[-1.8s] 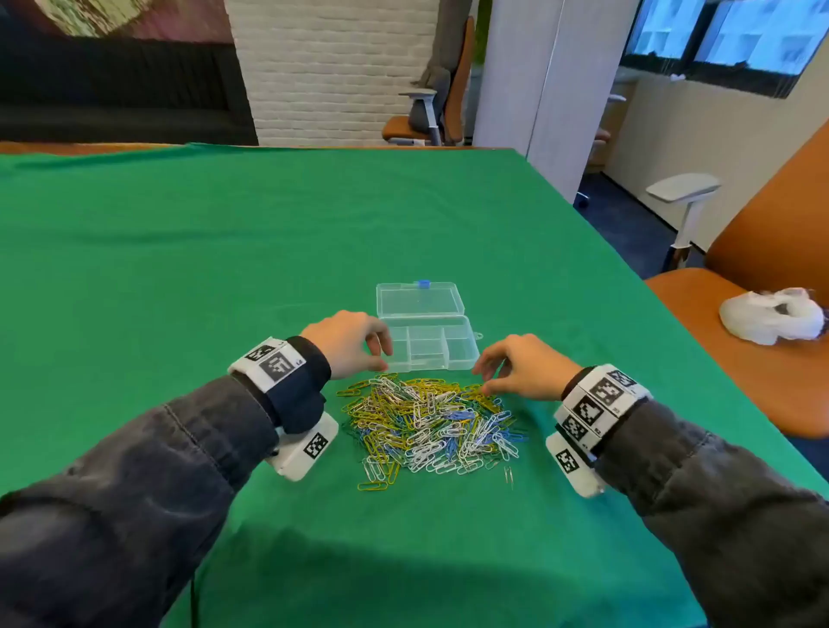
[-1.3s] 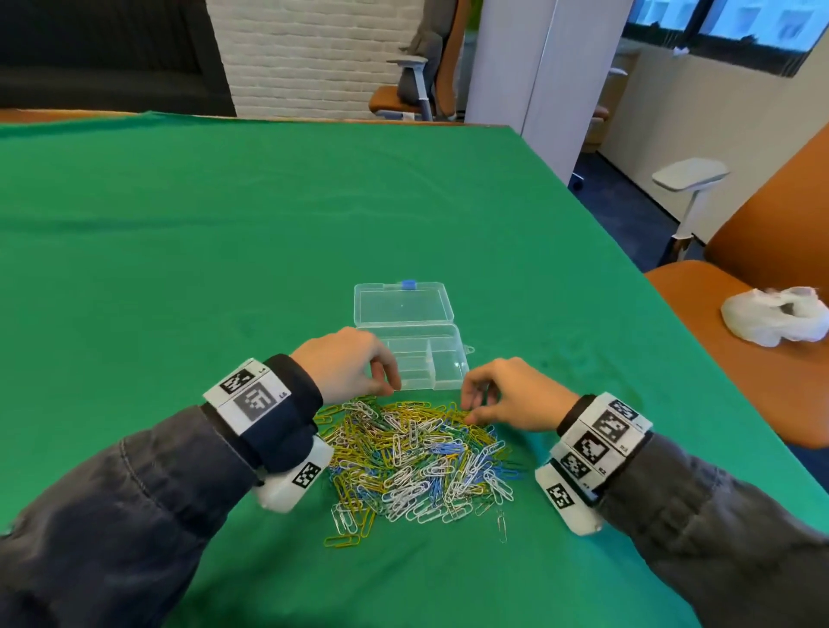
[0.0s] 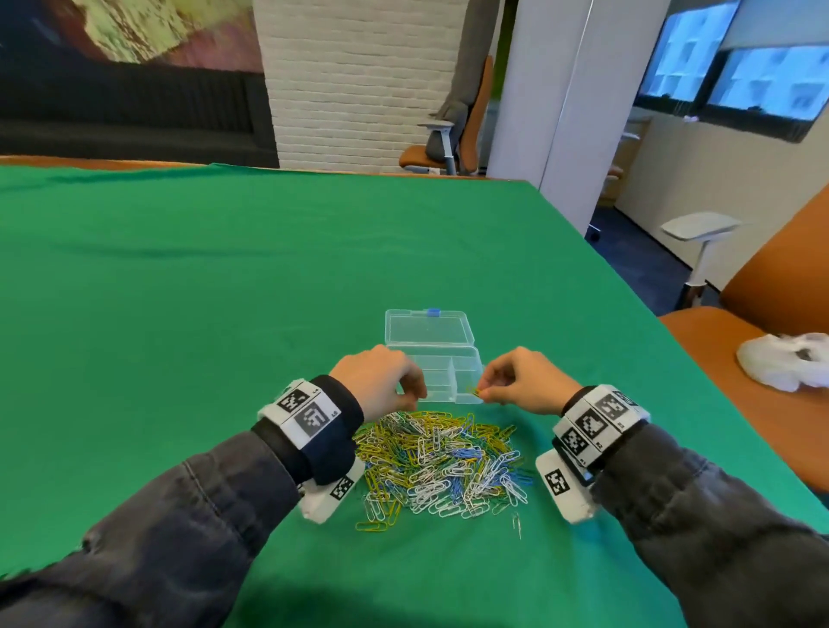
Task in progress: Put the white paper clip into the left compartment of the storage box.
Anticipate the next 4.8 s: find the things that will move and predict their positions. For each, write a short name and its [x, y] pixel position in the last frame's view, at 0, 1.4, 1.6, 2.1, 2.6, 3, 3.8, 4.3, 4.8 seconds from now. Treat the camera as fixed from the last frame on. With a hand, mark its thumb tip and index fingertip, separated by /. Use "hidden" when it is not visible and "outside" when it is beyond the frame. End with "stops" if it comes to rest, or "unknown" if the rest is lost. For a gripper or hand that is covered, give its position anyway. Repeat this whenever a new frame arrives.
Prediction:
yellow paper clip: [474, 391] [465, 359] [465, 359] hidden hidden hidden hidden hidden hidden
yellow paper clip: hidden hidden hidden [459, 407] [456, 364] [454, 355] hidden hidden hidden
left hand: [418, 399]/[424, 396] [428, 417]/[427, 405] [424, 420]/[423, 411] [428, 403]/[424, 397] [416, 391]/[418, 389] [408, 382]/[411, 374] [408, 398]/[419, 363] [394, 385]/[402, 359] [402, 376]/[396, 356]
right hand: [478, 398]/[480, 395] [448, 416]/[452, 412] [443, 431]/[450, 420] [458, 414]/[464, 405] [463, 368]/[461, 364] [457, 345]/[452, 341] [415, 372]/[420, 376] [460, 340]/[465, 345] [411, 363]/[413, 364]

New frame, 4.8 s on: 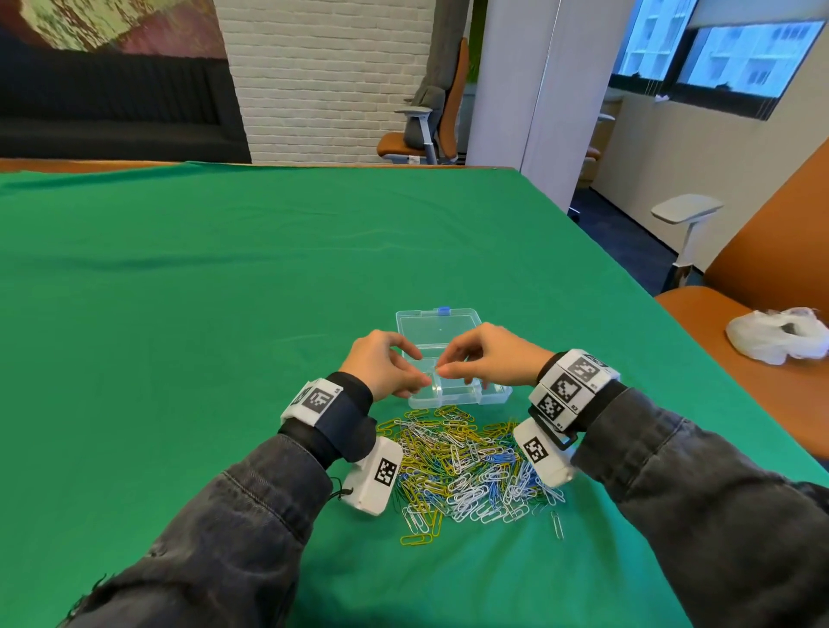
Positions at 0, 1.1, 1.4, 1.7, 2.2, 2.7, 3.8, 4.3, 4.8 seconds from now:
white paper clip: hidden hidden hidden hidden hidden [418, 376] [442, 400] [425, 374] [420, 376]
white paper clip: hidden hidden hidden hidden hidden hidden [446, 407] [465, 406] [488, 375]
left hand: [429, 385]/[419, 364] [414, 396]/[411, 391] [409, 390]/[402, 386] [408, 429]/[405, 415] [408, 433]/[409, 422] [417, 382]/[412, 371] [442, 398]/[437, 390] [420, 371]/[420, 366] [414, 378]/[412, 372]
right hand: [438, 371]/[438, 371] [448, 361]/[456, 369] [438, 360]/[439, 364] [445, 416]/[447, 412] [424, 437]/[428, 428] [442, 421]/[450, 420] [445, 415]/[451, 397] [469, 407]/[465, 408] [493, 381]/[494, 382]

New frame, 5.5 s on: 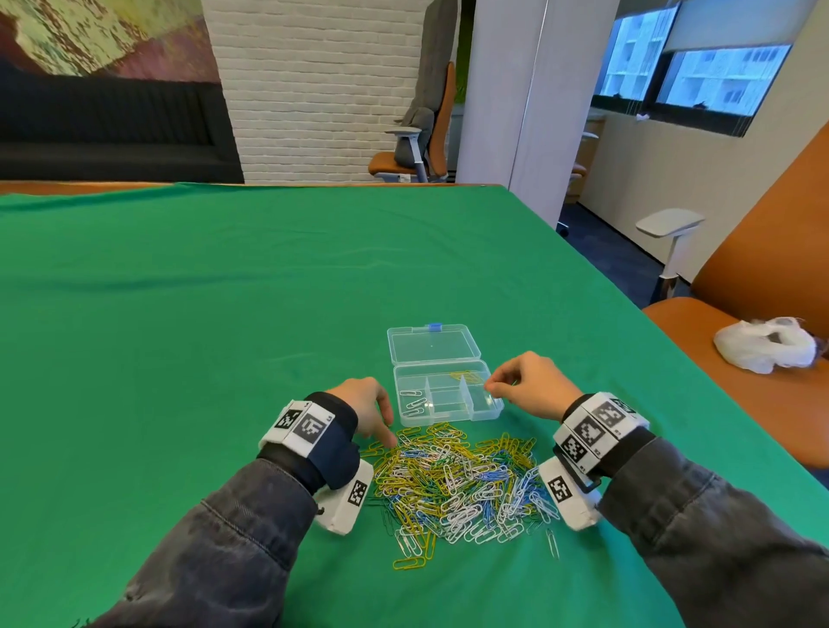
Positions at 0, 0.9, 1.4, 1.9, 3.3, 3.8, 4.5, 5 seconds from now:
white paper clip: hidden [452, 451] [437, 400] [416, 399] hidden hidden hidden hidden
white paper clip: hidden hidden hidden hidden [458, 402] [437, 389] hidden hidden
white paper clip: hidden hidden hidden hidden [442, 460] [408, 393] hidden hidden
left hand: [397, 445]/[388, 425] [406, 426]/[405, 422] [407, 437]/[397, 433] [407, 450]/[410, 437] [446, 455]/[441, 455] [408, 383]/[400, 392] [452, 428]/[449, 411] [512, 429]/[518, 413]
right hand: [486, 384]/[487, 390] [453, 454]/[455, 450] [444, 401]/[446, 393] [453, 444]/[449, 440] [457, 398]/[464, 410] [442, 384]/[442, 393] [551, 411]/[551, 415] [536, 383]/[533, 387]

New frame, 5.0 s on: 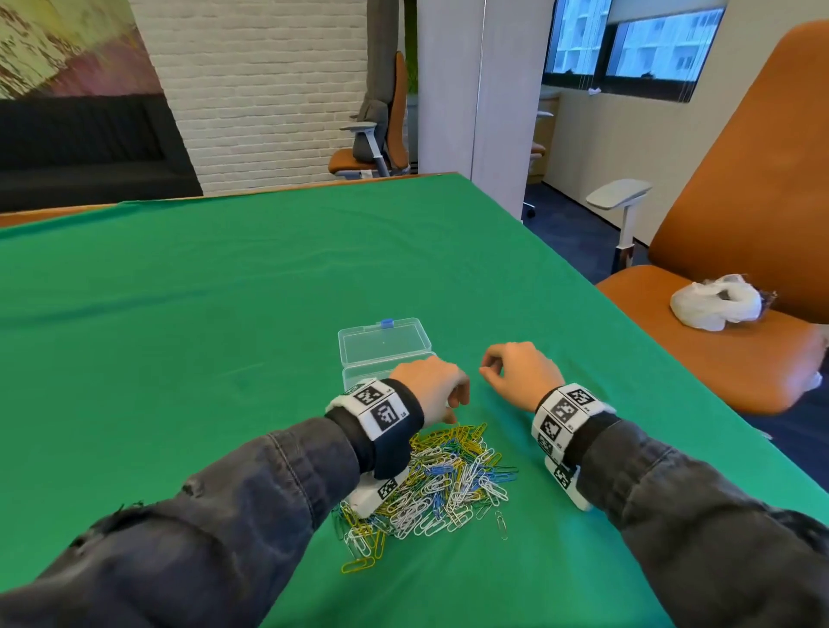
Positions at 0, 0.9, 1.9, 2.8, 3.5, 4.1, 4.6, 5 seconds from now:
yellow paper clip: hidden [466, 442] [408, 367] [403, 369] hidden hidden hidden hidden
left hand: [459, 417]/[465, 400] [467, 439]/[466, 428] [409, 367]/[410, 365] [387, 361]/[396, 349] [403, 388]/[401, 385] [379, 359]/[380, 353] [420, 415]/[421, 407] [427, 424]/[430, 428]
right hand: [483, 368]/[482, 372] [474, 378]/[470, 384] [471, 383]/[468, 390] stops

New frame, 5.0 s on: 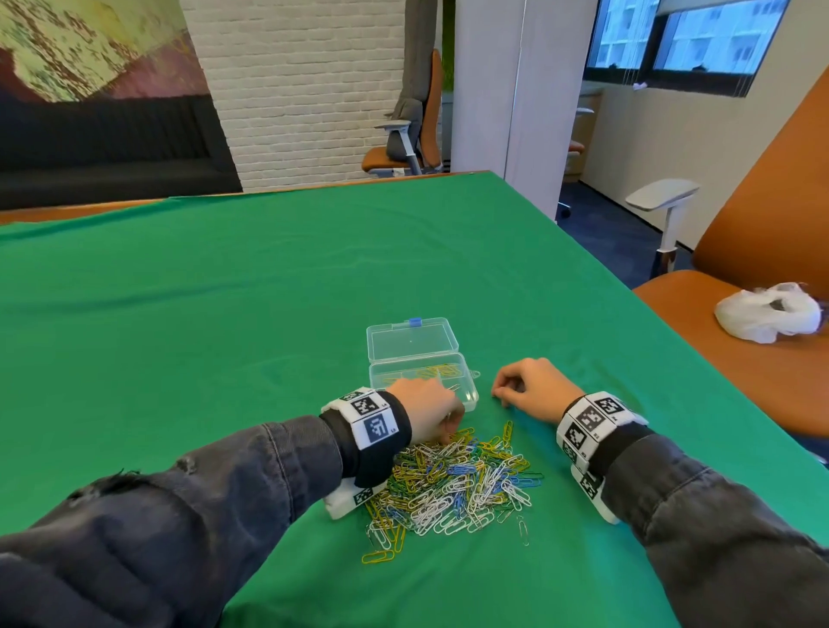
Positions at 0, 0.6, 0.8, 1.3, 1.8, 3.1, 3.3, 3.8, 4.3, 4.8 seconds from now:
yellow paper clip: hidden [432, 420] [404, 369] [396, 373] [389, 377] hidden hidden hidden hidden hidden
yellow paper clip: hidden hidden hidden hidden hidden [430, 402] [422, 375] [402, 362] [390, 376] hidden
left hand: [451, 424]/[454, 427] [435, 415]/[430, 409] [409, 364]/[403, 363] [448, 394]/[448, 389] [448, 444]/[455, 421] [425, 401]/[425, 397] [414, 374]/[415, 372] [399, 363]/[395, 359] [393, 358]/[395, 357] [357, 432]/[350, 414]

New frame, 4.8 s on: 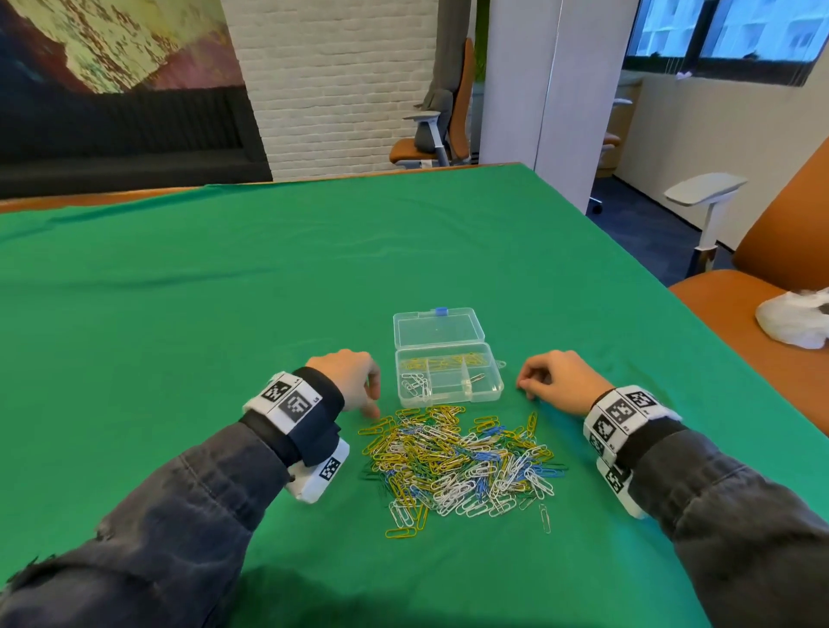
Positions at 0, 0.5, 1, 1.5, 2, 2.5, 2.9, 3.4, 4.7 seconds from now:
yellow paper clip: [373, 429] [384, 432] [380, 438] [390, 437] [415, 347] [448, 343] hidden hidden hidden
yellow paper clip: [531, 422] [531, 422] [531, 422] [531, 422] [531, 422] [531, 422] [531, 422] [531, 422] [465, 332]
left hand: [383, 415]/[376, 397] [382, 436]/[380, 427] [384, 432]/[374, 422] [392, 439]/[385, 427] [420, 344]/[411, 338] [454, 337]/[444, 335] [425, 357]/[419, 350] [374, 397]/[377, 388] [414, 383]/[418, 386]
right hand: [521, 383]/[519, 390] [521, 384]/[520, 389] [521, 383]/[521, 391] [519, 383]/[520, 390] [521, 385]/[519, 391] [522, 384]/[519, 391] [520, 384]/[518, 390] [535, 404]/[527, 405] [468, 337]/[469, 333]

